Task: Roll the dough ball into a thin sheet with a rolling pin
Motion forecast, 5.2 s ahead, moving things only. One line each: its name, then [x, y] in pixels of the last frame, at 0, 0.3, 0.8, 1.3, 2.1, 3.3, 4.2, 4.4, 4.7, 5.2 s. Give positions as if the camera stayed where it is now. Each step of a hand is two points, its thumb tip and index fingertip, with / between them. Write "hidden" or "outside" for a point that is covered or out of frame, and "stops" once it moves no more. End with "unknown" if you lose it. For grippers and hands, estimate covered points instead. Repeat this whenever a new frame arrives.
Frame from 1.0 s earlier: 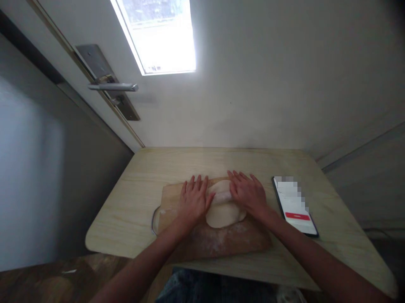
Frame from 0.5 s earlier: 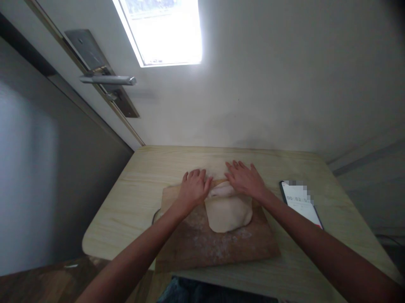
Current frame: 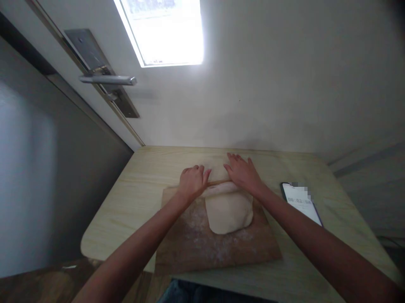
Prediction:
wooden rolling pin: [220, 189] [218, 188] [221, 190] [229, 200] [225, 204] [223, 187] [259, 189] [284, 189] [281, 194] [281, 196]
left hand: [210, 170]/[203, 174] [207, 165]/[201, 170] [211, 178]/[204, 180] [220, 197]/[213, 177] [221, 206]/[210, 187] [219, 172]/[209, 157] [223, 193]/[225, 186] [233, 189]/[229, 183] [232, 189]/[229, 187] [227, 196]/[223, 193]
right hand: [226, 165]/[228, 154] [225, 160]/[227, 151] [229, 168]/[232, 162] [238, 190]/[237, 177] [237, 199]/[239, 183] [224, 172]/[230, 159] [281, 214]/[278, 203] [298, 217]/[295, 205] [297, 220]/[293, 210] [297, 223]/[293, 212]

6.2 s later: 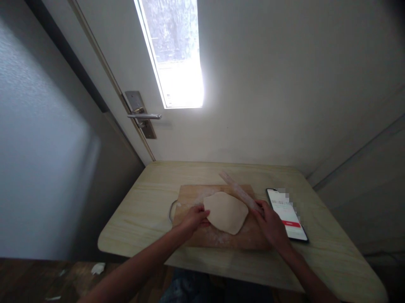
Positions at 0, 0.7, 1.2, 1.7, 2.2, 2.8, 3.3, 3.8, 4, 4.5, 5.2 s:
wooden rolling pin: [244, 196] [222, 201] [225, 203] [224, 207] [224, 207] [224, 205] [223, 202] [222, 197] [224, 200] [227, 210] [226, 202]
left hand: [211, 211]/[212, 211] [203, 206]/[202, 216] [218, 193]/[216, 188] [216, 197]/[210, 185] [215, 198]/[211, 185] [213, 191]/[212, 182] [211, 183]/[209, 183] [211, 179]/[208, 181] [212, 188]/[210, 189] [212, 206]/[212, 192] [216, 189]/[214, 185]
right hand: [254, 208]/[252, 204] [240, 211]/[234, 205] [236, 196]/[236, 192] [237, 199]/[239, 189] [238, 200]/[235, 189] [233, 194]/[233, 182] [235, 186]/[236, 189] [234, 179]/[238, 186] [238, 186]/[239, 189] [243, 204]/[241, 195] [236, 190]/[237, 186]

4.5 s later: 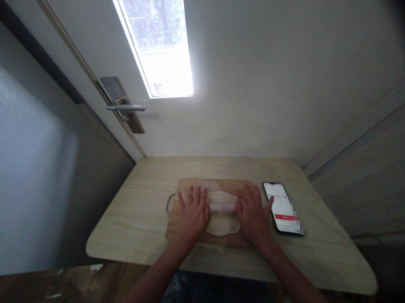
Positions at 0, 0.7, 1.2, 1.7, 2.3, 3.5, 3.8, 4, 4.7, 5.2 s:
wooden rolling pin: [222, 208] [221, 199] [221, 195] [220, 190] [220, 187] [220, 193] [219, 189] [219, 188] [219, 187] [219, 201]
left hand: [207, 205]/[206, 190] [211, 186]/[209, 182] [212, 179]/[207, 181] [212, 172]/[207, 177] [211, 169]/[207, 173] [208, 183]/[205, 184] [208, 178]/[205, 180] [208, 175]/[206, 180] [211, 175]/[206, 176] [208, 201]/[206, 188]
right hand: [238, 201]/[236, 192] [232, 186]/[233, 181] [232, 179]/[234, 184] [230, 172]/[235, 181] [229, 171]/[233, 178] [232, 184]/[233, 185] [231, 178]/[232, 181] [230, 175]/[232, 180] [229, 176]/[230, 174] [231, 205]/[231, 194]

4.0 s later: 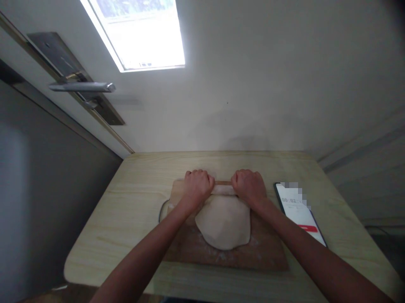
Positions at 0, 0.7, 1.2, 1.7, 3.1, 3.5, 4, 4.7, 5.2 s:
wooden rolling pin: [222, 190] [222, 189] [224, 210] [235, 206] [226, 208] [227, 205] [226, 207] [226, 195] [228, 208]
wooden cutting board with metal handle: [221, 221] [221, 221] [221, 221] [218, 223] [213, 233] stops
left hand: [209, 176]/[205, 180] [212, 176]/[205, 176] [210, 211]/[207, 193] [208, 205]/[202, 196] [211, 196]/[209, 182] [213, 193]/[204, 177] [211, 188]/[202, 189] [207, 175]/[200, 181] [210, 196]/[207, 180]
right hand: [236, 175]/[237, 180] [235, 177]/[236, 173] [238, 217]/[238, 201] [259, 232]/[256, 221] [242, 201]/[243, 189] [242, 196]/[249, 183] [241, 195]/[244, 185] [246, 178]/[249, 175] [245, 202]/[244, 187]

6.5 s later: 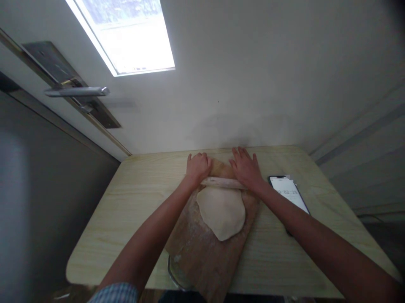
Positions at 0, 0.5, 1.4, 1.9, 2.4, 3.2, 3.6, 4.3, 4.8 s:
wooden rolling pin: [223, 183] [223, 200] [222, 195] [222, 182] [222, 187] [221, 181] [222, 181] [221, 174] [220, 191]
left hand: [209, 158]/[206, 161] [210, 197]/[207, 183] [213, 189]/[208, 174] [218, 164]/[208, 152] [217, 178]/[209, 164] [217, 165]/[207, 152] [217, 165]/[208, 159] [218, 153]/[209, 148] [212, 188]/[206, 173]
right hand: [232, 160]/[233, 150] [235, 197]/[235, 184] [230, 192]/[230, 177] [227, 166]/[232, 153] [225, 178]/[228, 162] [222, 167]/[225, 155] [224, 167]/[228, 156] [223, 156]/[227, 147] [221, 191]/[222, 176]

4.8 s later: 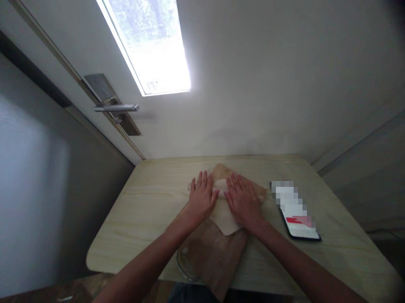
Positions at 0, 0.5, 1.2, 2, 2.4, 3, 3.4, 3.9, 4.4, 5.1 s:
wooden rolling pin: [225, 193] [228, 179] [226, 199] [220, 182] [224, 189] [222, 185] [218, 181] [222, 185] [218, 189] [228, 191]
wooden cutting board with metal handle: [216, 225] [216, 225] [216, 225] [216, 225] [216, 225] [216, 225] [216, 225] [216, 225] [216, 223] [217, 214]
left hand: [217, 190]/[212, 176] [223, 160]/[215, 154] [214, 206]/[211, 194] [208, 165]/[205, 170] [219, 183]/[213, 181] [218, 179]/[213, 170] [212, 169]/[208, 174] [222, 182]/[219, 179] [202, 225]/[201, 213] [194, 198]/[196, 186]
right hand: [226, 192]/[227, 180] [226, 163]/[227, 156] [225, 206]/[223, 191] [217, 166]/[218, 158] [225, 177]/[224, 170] [222, 175]/[221, 167] [215, 164]/[217, 163] [221, 170]/[220, 166] [235, 188]/[232, 182] [247, 205]/[249, 201]

